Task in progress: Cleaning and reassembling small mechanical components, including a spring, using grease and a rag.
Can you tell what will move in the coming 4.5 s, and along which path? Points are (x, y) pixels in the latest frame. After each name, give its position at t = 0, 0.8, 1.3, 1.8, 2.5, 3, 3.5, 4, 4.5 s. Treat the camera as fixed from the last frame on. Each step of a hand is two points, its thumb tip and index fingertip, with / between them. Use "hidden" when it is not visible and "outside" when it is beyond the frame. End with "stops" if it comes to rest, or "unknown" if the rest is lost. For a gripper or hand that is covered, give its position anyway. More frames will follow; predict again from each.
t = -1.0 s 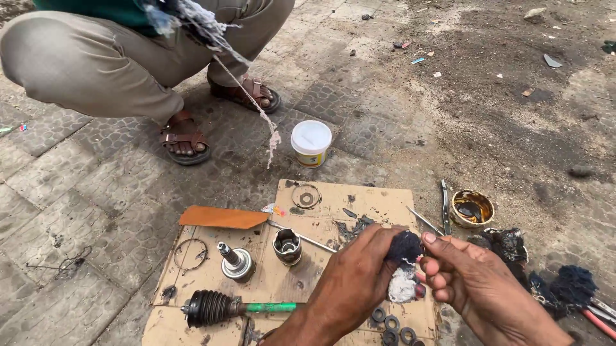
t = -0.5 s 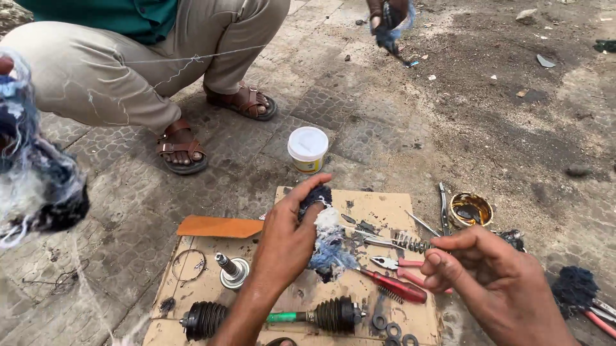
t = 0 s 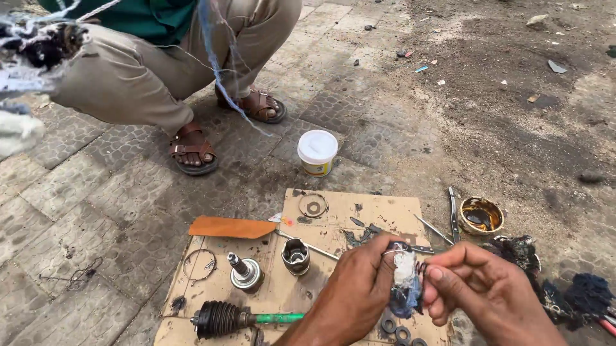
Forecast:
blue, black and white cotton rag: (403, 279) (404, 271) (296, 238) hidden hidden (288, 219) (381, 218) (370, 213) (377, 226)
metal coil spring: (422, 268) (419, 255) (431, 245) (490, 200) (575, 197) (468, 187) (440, 180) (425, 168) (446, 194)
left hand: (395, 252)/(406, 244) (400, 258)/(400, 245) (291, 197)/(319, 216) (317, 311)/(300, 326) (188, 197)/(187, 220) (348, 185)/(338, 180) (434, 176)/(400, 197) (419, 165)/(388, 187) (425, 179)/(409, 212)
right hand: (440, 268)/(433, 266) (434, 270)/(431, 258) (463, 261)/(458, 246) (522, 201)/(516, 201) (600, 200)/(599, 200) (508, 194)/(491, 182) (438, 198)/(441, 166) (466, 173)/(449, 180) (445, 184)/(438, 180)

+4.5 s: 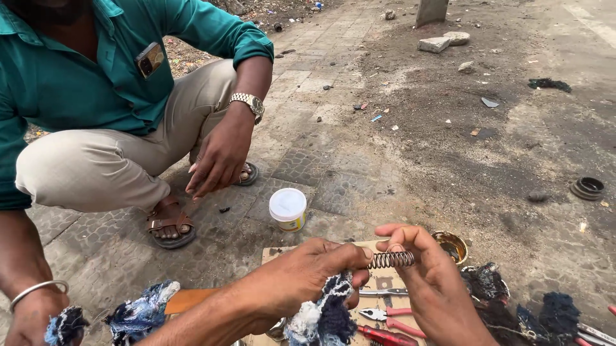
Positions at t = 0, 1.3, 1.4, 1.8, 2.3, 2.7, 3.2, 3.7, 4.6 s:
blue, black and white cotton rag: (324, 312) (286, 247) (289, 272) outside outside outside (360, 259) (432, 276) (440, 265)
metal coil spring: (392, 259) (298, 158) (310, 196) (394, 300) hidden hidden hidden hidden hidden
small dark metal washer: outside outside outside outside outside outside (434, 295) (437, 322) hidden
left hand: (364, 253)/(355, 290) (299, 175)/(303, 204) (315, 198)/(304, 223) (385, 304)/(356, 304) outside (365, 326)/(350, 302) (373, 243)/(356, 237) (441, 273)/(448, 274) (423, 243)/(443, 254)
right hand: (392, 246)/(387, 241) (424, 265)/(415, 247) (439, 258)/(429, 237) (401, 306)/(380, 286) outside/(400, 339) outside (441, 299)/(442, 283) (457, 311)/(439, 279) (437, 271)/(433, 262)

